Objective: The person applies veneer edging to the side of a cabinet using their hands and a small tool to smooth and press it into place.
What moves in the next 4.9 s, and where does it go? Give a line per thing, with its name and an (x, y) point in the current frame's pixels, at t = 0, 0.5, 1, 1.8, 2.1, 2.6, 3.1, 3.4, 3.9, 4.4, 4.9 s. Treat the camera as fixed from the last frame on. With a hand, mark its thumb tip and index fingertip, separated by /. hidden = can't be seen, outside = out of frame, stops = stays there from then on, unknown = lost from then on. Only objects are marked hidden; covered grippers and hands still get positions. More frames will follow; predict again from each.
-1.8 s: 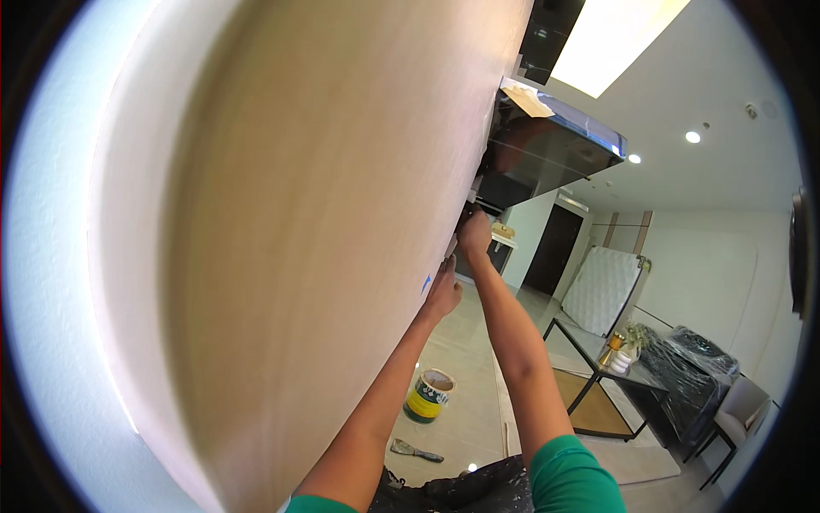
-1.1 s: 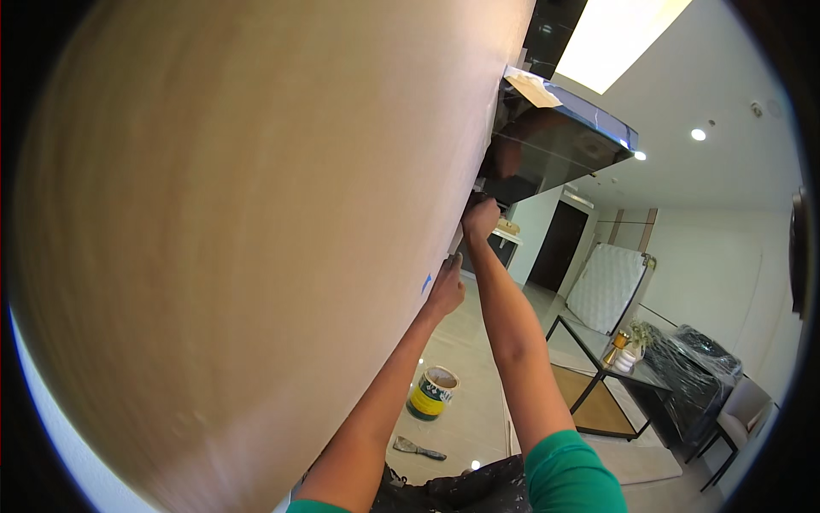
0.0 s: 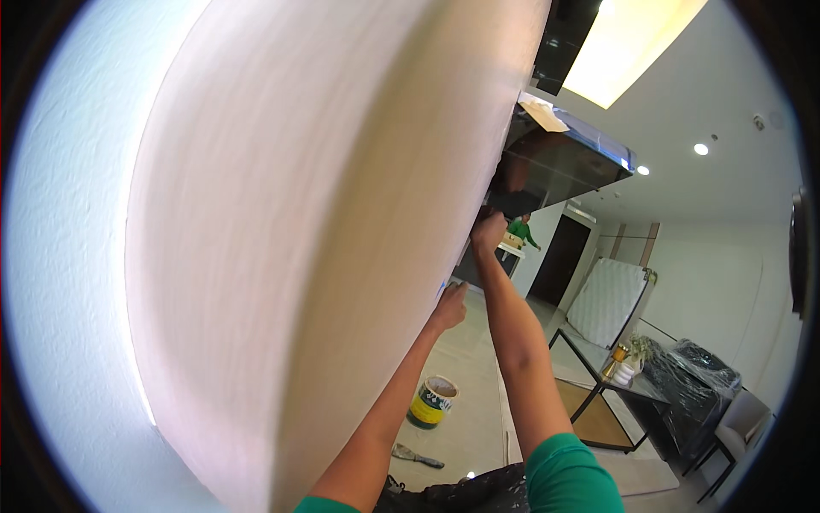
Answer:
wide flat metal scraper blade: hidden hidden (481, 226) (485, 229) (487, 231) (495, 262) (480, 252) (486, 221) hidden hidden hidden
left hand: (462, 304)/(466, 283) (459, 298)/(463, 284) (456, 311)/(460, 295) (453, 310)/(460, 296) (459, 301)/(454, 283) (467, 291)/(461, 291) (462, 283)/(453, 258) (463, 289)/(454, 262) (466, 291)/(461, 266) (461, 292)/(458, 270) (456, 295)/(451, 290)
right hand: (481, 210)/(483, 212) (480, 204)/(481, 206) (479, 225)/(481, 228) (482, 210)/(481, 212) (482, 230)/(486, 232) (491, 274)/(494, 263) (499, 266)/(488, 258) (491, 234)/(486, 228) (479, 232)/(477, 227) (476, 235)/(474, 229) (477, 239)/(473, 233)

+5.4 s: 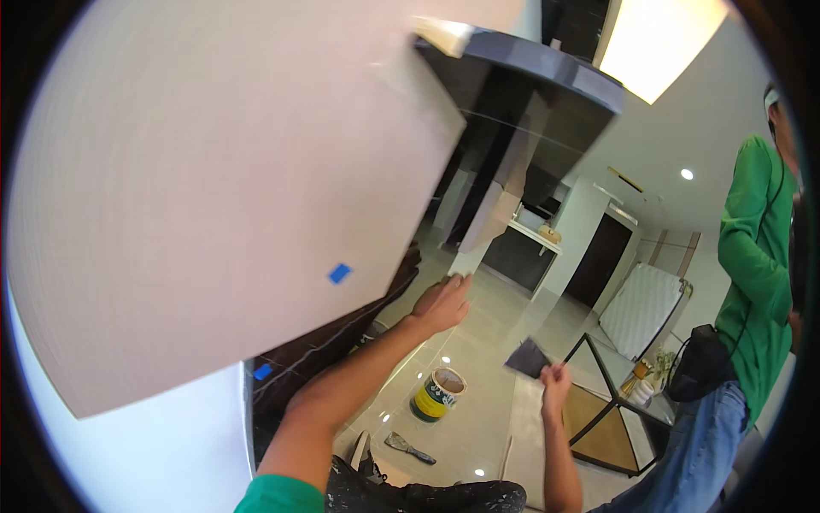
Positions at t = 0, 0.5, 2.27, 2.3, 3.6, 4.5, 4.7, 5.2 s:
wide flat metal scraper blade: (528, 359) (477, 455) (477, 414) (488, 400) (482, 212) hidden hidden (488, 216)
left hand: (462, 299)/(460, 275) (489, 213)/(473, 191) (495, 210)/(491, 207) (494, 213)/(490, 208) (475, 267)/(460, 237) (489, 267)/(478, 244) (485, 263)/(474, 239) (488, 266)/(478, 233)
right hand: (542, 369)/(546, 370) (489, 465)/(487, 462) (488, 424)/(482, 419) (497, 408)/(491, 401) (481, 208)/(488, 207) (492, 196)/(493, 198) (490, 195)/(492, 198) (487, 216)/(497, 210)

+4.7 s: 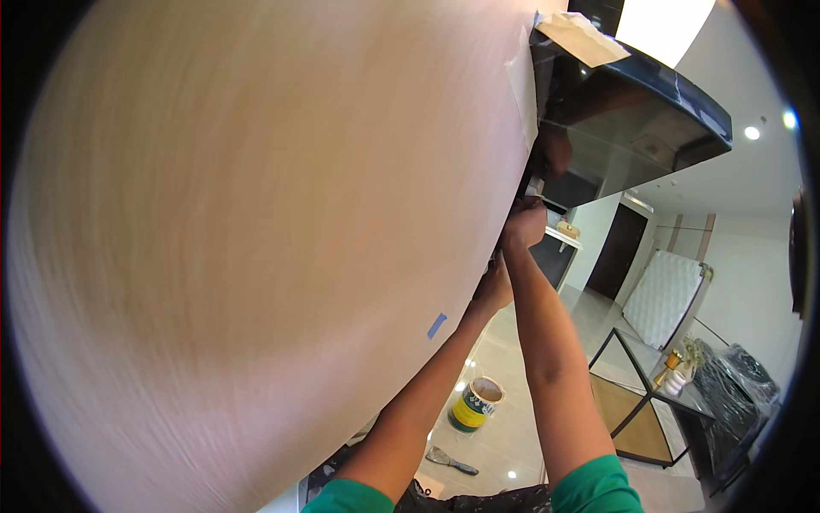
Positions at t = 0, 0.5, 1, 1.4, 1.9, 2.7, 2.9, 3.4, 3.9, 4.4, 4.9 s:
wide flat metal scraper blade: hidden (523, 223) (528, 208) (534, 191) (533, 194) (533, 200) stops
left hand: (519, 271)/(506, 248) (525, 276)/(513, 242) (527, 265)/(516, 225) (524, 271)/(514, 235) (522, 276)/(517, 241) (530, 271)/(518, 231) stops
right hand: (522, 201)/(524, 204) (522, 224)/(531, 217) (534, 233)/(521, 219) (536, 220)/(534, 215) (532, 218)/(532, 215) (532, 226)/(528, 220) (530, 226)/(527, 220) (527, 226)/(522, 221) (530, 229)/(528, 223) (526, 224)/(521, 219) (531, 229)/(529, 225)

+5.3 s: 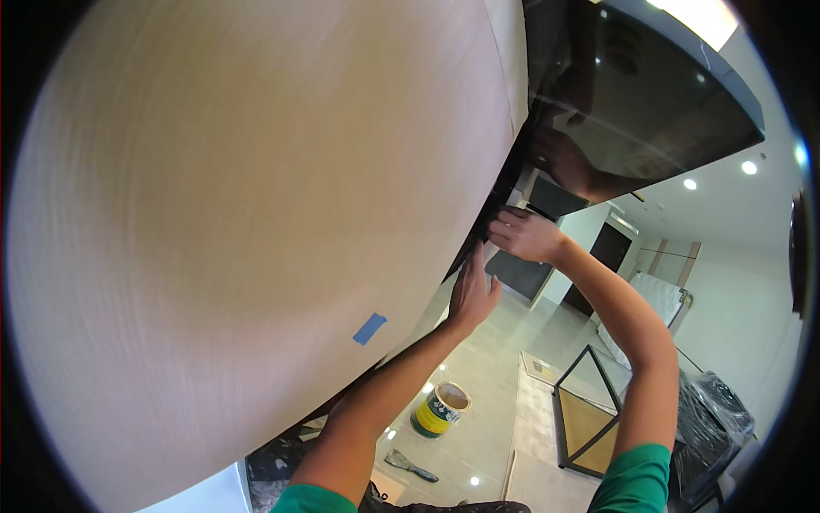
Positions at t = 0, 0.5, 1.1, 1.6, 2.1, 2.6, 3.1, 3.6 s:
wide flat metal scraper blade: (510, 214) (554, 396) hidden hidden (450, 381) (454, 266) (457, 261) (462, 261)
left hand: (494, 280)/(475, 242) (498, 263)/(480, 243) (506, 185)/(498, 191) (512, 199)/(508, 198) (511, 198)/(506, 197) (517, 199)/(515, 205) (533, 211)/(535, 216) (534, 210)/(534, 215)
right hand: (510, 243)/(504, 236) (577, 402)/(577, 403) (538, 502)/(537, 500) (500, 509)/(501, 506) (458, 396)/(449, 388) (461, 277)/(454, 275) (467, 259)/(459, 254) (471, 263)/(467, 250)

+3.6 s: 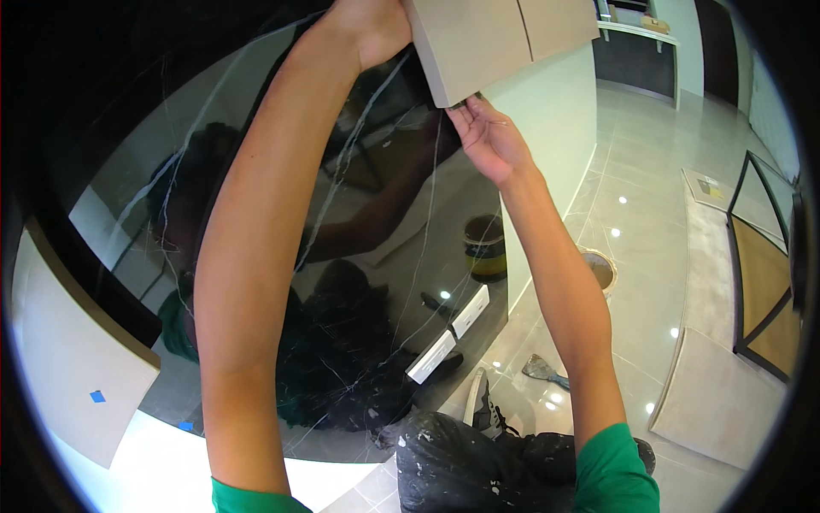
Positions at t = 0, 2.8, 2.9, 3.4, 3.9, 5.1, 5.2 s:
wide flat metal scraper blade: (463, 101) (557, 381) (559, 383) (566, 388) stops
left hand: outside (389, 7)/(410, 3) (383, 8)/(404, 3) outside/(394, 13) outside/(408, 34) outside/(452, 34) outside/(447, 45)
right hand: (474, 96)/(462, 81) (565, 388)/(562, 382) (568, 390)/(565, 383) (577, 394)/(574, 388) (577, 393)/(575, 385) (583, 395)/(578, 392) (583, 394)/(579, 392)

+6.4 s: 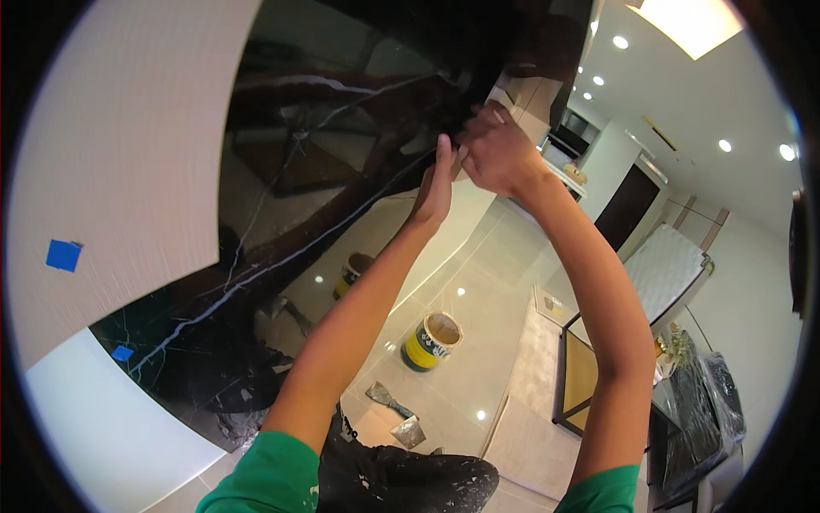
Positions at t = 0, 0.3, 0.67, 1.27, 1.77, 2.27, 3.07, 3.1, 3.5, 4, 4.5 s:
left hand: (435, 137)/(459, 146) (426, 140)/(453, 146) (428, 143)/(446, 148) (418, 149)/(437, 151) (443, 155)/(459, 150) (425, 166)/(447, 160) (435, 192)/(453, 188) (435, 185)/(454, 182) (454, 156)/(458, 169) (447, 161)/(457, 179) (448, 168)/(454, 162)
right hand: (472, 152)/(467, 136) (450, 166)/(468, 155) (442, 167)/(456, 149) (443, 173)/(453, 145) (450, 170)/(459, 151) (445, 184)/(460, 160) (445, 223)/(452, 189) (448, 227)/(455, 193) (482, 256)/(488, 220) (493, 285)/(501, 254) (478, 252)/(484, 213)

